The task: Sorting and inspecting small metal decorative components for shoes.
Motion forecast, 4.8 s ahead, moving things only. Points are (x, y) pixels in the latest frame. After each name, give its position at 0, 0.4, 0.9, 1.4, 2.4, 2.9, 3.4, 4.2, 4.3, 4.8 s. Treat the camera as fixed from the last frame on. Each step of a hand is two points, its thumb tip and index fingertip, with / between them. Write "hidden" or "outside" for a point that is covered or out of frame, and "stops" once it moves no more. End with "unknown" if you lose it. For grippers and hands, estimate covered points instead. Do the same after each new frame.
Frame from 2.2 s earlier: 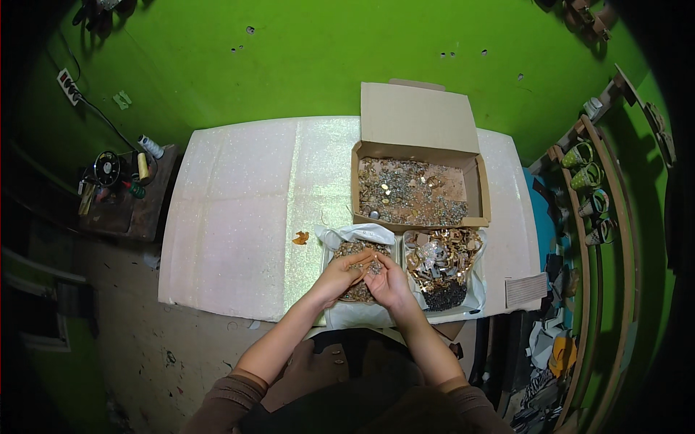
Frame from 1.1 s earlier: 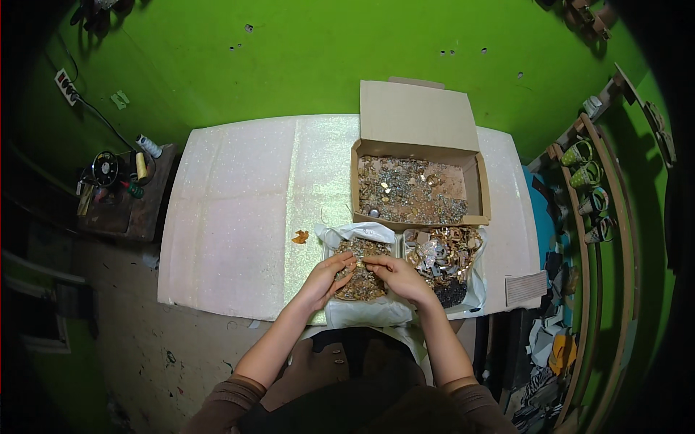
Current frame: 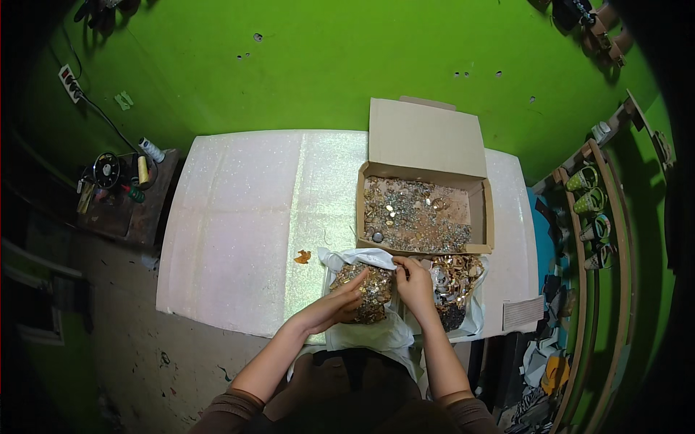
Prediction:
handful of small silver and gold studs: hidden hidden hidden hidden hidden hidden hidden (416, 218) (423, 212) (428, 229)
left hand: (363, 289)/(364, 273) (358, 280)/(357, 255) (354, 287)/(357, 269) (359, 301)/(362, 283) (413, 221)/(412, 215) (393, 214)/(385, 208) (380, 209)/(371, 205) (382, 212)/(393, 212) (388, 213)/(403, 212) (412, 215)/(421, 213)
right hand: (399, 268)/(395, 259) (388, 267)/(392, 257) (393, 265)/(389, 261) (390, 293)/(379, 288) (439, 215)/(437, 207) (415, 216)/(405, 204) (386, 241)/(374, 214) (411, 225)/(407, 224) (417, 220)/(412, 219) (441, 219)/(428, 217)

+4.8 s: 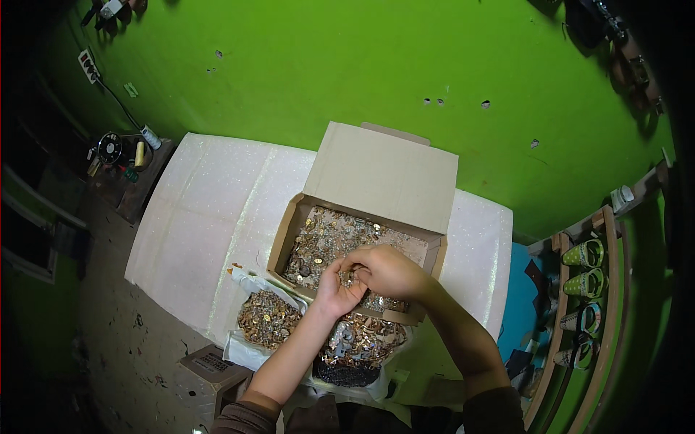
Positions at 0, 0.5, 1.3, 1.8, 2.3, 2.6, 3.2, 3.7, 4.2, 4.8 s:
handful of small silver and gold studs: (351, 279) (331, 290) (259, 316) (257, 324) stops
left hand: (345, 259)/(355, 259) (321, 270)/(338, 268) (256, 297)/(280, 289) (257, 309)/(281, 305) (261, 311)/(284, 308) (258, 312)/(281, 309) (260, 313)/(282, 310) (259, 311)/(282, 308) (257, 311)/(277, 308) (260, 311)/(282, 308)
right hand: (360, 274)/(346, 267) (335, 287)/(317, 273) (271, 326)/(271, 315) (255, 337)/(259, 332) (255, 339)/(259, 332) (252, 340)/(256, 334) (258, 336)/(259, 324) (258, 340)/(262, 334) (266, 335)/(270, 322) (255, 338)/(256, 325)

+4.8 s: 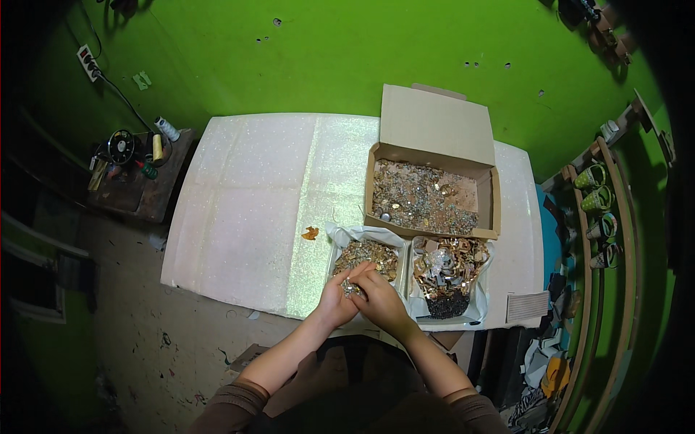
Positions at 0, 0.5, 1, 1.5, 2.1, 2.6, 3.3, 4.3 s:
handful of small silver and gold studs: (350, 288) (348, 285) (337, 278) (346, 280) (355, 280) (362, 277) (376, 266) hidden
left hand: (348, 269)/(368, 262) (347, 268)/(366, 261) (336, 262)/(353, 252) (343, 263)/(362, 254) (349, 259)/(359, 255) (346, 260)/(363, 253) (331, 256)/(350, 250) (349, 258)/(368, 254)
right hand: (354, 296)/(353, 281) (364, 283)/(363, 276) (383, 274)/(381, 269) (363, 279)/(360, 268) (352, 278)/(353, 267) (373, 268)/(362, 264) (387, 268)/(378, 256) (391, 276)/(380, 266)

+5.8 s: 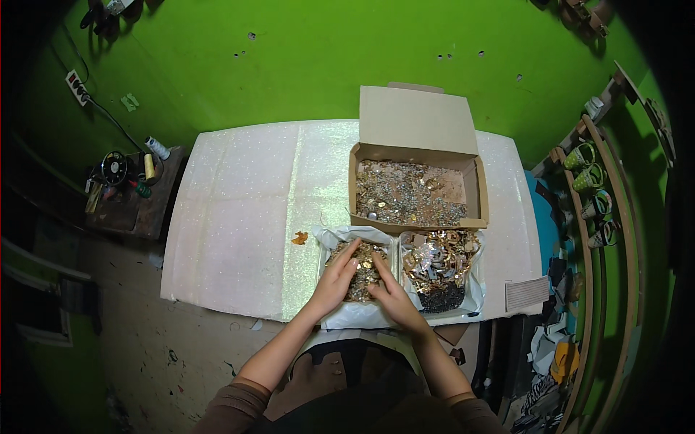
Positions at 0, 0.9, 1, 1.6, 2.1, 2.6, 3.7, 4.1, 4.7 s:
handful of small silver metal studs: hidden hidden hidden hidden hidden (415, 186) (389, 210) (391, 210) hidden
left hand: (355, 262)/(359, 240) (390, 212)/(389, 196) (389, 209)/(388, 195) (379, 198)/(377, 188) (380, 197)/(378, 186) (373, 183)/(375, 179) (378, 194)/(384, 180) (379, 194)/(387, 180) unknown
right hand: (369, 290)/(370, 255) (452, 208)/(443, 197) (443, 212)/(431, 196) (406, 237)/(385, 217) (409, 228)/(407, 221) (405, 191)/(408, 191) (442, 203)/(425, 198) (430, 236)/(419, 238) (440, 240)/(438, 240)

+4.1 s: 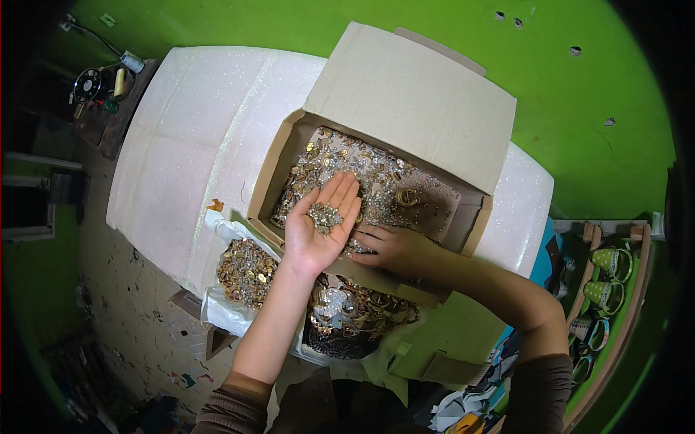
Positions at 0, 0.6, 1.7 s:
handful of small silver metal studs: (324, 217) hidden (340, 238)
right hand: (374, 260)/(358, 257) (387, 270)/(385, 268) (372, 234)/(351, 223)

